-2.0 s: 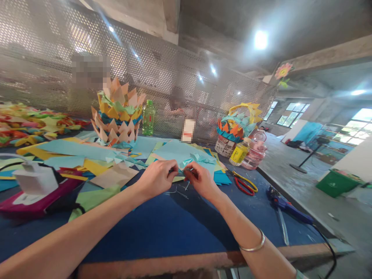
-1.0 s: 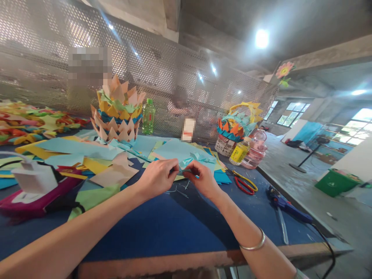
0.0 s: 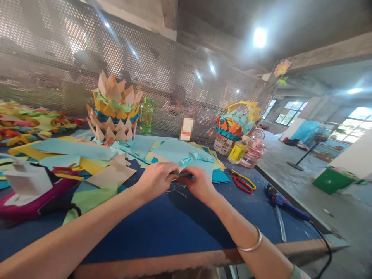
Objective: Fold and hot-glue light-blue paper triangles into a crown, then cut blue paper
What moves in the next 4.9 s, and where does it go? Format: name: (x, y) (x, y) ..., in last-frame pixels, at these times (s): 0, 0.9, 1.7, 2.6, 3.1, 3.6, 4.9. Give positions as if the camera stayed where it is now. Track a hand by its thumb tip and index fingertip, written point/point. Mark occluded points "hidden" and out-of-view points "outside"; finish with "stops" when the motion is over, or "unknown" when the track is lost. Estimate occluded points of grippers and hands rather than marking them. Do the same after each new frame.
blue hot glue gun: (280, 200) (280, 200) (280, 200) (280, 200) (280, 200) (280, 200) (211, 166)
light-blue paper crown strip: (138, 158) (141, 162) (140, 165) (140, 164) (139, 163) (140, 161) (137, 160)
folded light-blue paper triangle: (184, 175) (182, 174) (182, 173) (179, 170) (180, 170) (180, 171) (179, 168)
left hand: (175, 173)/(176, 178) (174, 175)/(188, 171) (173, 176)/(185, 169) (172, 171)/(179, 168) (171, 171)/(179, 172) (171, 170)/(178, 174) (168, 168)/(175, 171)
right hand: (179, 178)/(178, 177) (178, 178)/(178, 177) (178, 179)/(180, 176) (182, 173)/(182, 170) (184, 174)/(181, 172) (204, 164)/(199, 162) (205, 177)/(201, 174)

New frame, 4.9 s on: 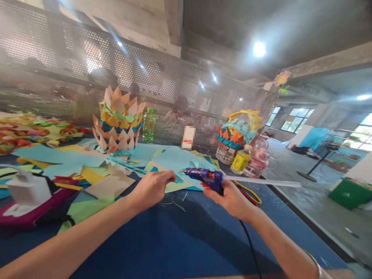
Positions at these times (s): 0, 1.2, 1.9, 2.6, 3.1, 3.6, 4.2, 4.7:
blue hot glue gun: (209, 178) (202, 188) (203, 188) (207, 184) (286, 217) (286, 220) (286, 225) (286, 225)
folded light-blue paper triangle: hidden hidden hidden hidden (191, 165) (191, 165) (185, 162) (188, 172)
right hand: (204, 190)/(201, 186) (200, 199)/(199, 196) (200, 197)/(201, 195) (208, 192)/(206, 187) (283, 222)/(287, 216) (221, 178)/(215, 176) (185, 166)/(184, 166) (184, 170)/(191, 158)

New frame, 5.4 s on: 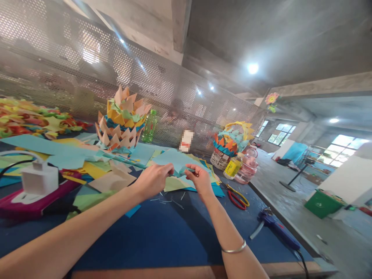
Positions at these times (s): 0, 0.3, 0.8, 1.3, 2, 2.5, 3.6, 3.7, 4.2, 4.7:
folded light-blue paper triangle: (184, 170) (187, 167) (183, 168) (181, 170) (179, 173) stops
left hand: (166, 173)/(171, 175) (166, 175)/(171, 178) (168, 175)/(172, 177) (170, 172)/(171, 177) (169, 173)/(171, 176) (167, 174)/(169, 177) (167, 172)/(169, 174) (168, 171)/(170, 174) (172, 173)/(178, 171) (171, 172)/(176, 171)
right hand: (184, 171)/(185, 166) (192, 165)/(194, 163) (184, 169)/(185, 169) (185, 170)/(184, 174) (183, 173)/(180, 175) (181, 176)/(178, 179) (180, 178)/(177, 180) (180, 177)/(178, 181) (180, 175)/(175, 175) (179, 176)/(178, 174)

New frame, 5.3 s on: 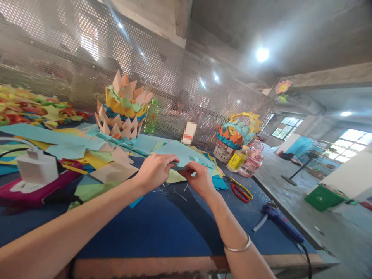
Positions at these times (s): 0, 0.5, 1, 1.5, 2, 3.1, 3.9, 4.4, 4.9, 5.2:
blue hot glue gun: (274, 214) (274, 214) (274, 214) (274, 214) (274, 214) (274, 214) (276, 213) (276, 213) (274, 198) (225, 174)
light-blue paper crown strip: (138, 151) (140, 152) (139, 153) (141, 158) (140, 162) (141, 161) (140, 158) (143, 158) (139, 158) (138, 156)
left hand: (173, 163)/(179, 162) (176, 165)/(181, 165) (173, 167)/(176, 172) (176, 168)/(180, 173) (172, 171)/(176, 176) (177, 171)/(183, 175) (175, 171)/(176, 177) (174, 171)/(176, 176) (173, 170)/(176, 176) (170, 169)/(174, 174)
right hand: (180, 171)/(186, 175) (179, 173)/(179, 174) (176, 172)/(178, 174) (179, 173)/(181, 177) (176, 175)/(178, 176) (177, 175)/(183, 178) (256, 197)/(252, 193) (279, 219)/(281, 210) (268, 201)/(267, 199) (220, 182)/(216, 178)

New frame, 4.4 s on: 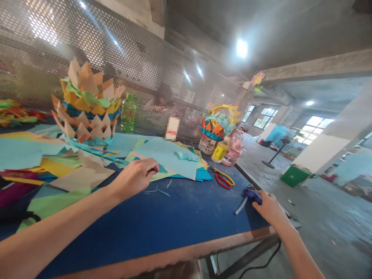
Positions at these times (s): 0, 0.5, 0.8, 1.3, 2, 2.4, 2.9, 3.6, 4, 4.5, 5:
blue hot glue gun: (254, 195) (251, 183) (204, 166) (183, 173) (181, 177) (181, 177) (183, 176) (185, 173) (207, 171) (239, 187) (240, 188)
light-blue paper crown strip: (115, 160) (111, 160) (110, 158) (109, 155) (117, 157) (118, 156) (117, 156) (113, 155) (115, 155) (112, 154) (110, 154)
left hand: (153, 169)/(156, 175) (152, 169)/(156, 174) (149, 168)/(154, 173) (145, 167)/(149, 173) (151, 169)/(155, 175) (151, 168)/(156, 174) (149, 168)/(155, 172) (150, 164)/(153, 169) stops
right hand: (256, 200)/(258, 192) (245, 186)/(246, 184) (200, 175)/(197, 171) (180, 183)/(181, 185) (177, 186)/(187, 186) (177, 186)/(187, 187) (178, 185)/(187, 186) (181, 182)/(189, 183) (208, 179)/(211, 173) (239, 191)/(240, 189) (199, 158)/(195, 159)

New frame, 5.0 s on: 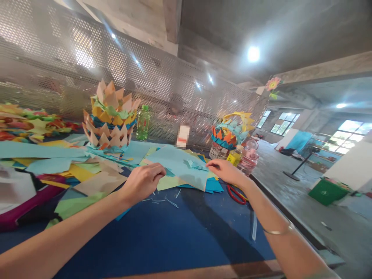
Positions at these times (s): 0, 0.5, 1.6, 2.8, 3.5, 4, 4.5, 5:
light-blue paper crown strip: (125, 162) (120, 162) (122, 165) (122, 165) (122, 166) stops
folded light-blue paper triangle: (191, 164) (183, 170) (175, 170) (170, 184) (176, 173) (168, 175) (166, 176) (165, 176)
right hand: (210, 167)/(206, 168) (185, 166)/(187, 162) (180, 174)/(175, 167) (172, 184)/(172, 183) (178, 175)/(178, 174) (173, 174)/(173, 175) (171, 176)/(170, 176) (169, 177)/(170, 178)

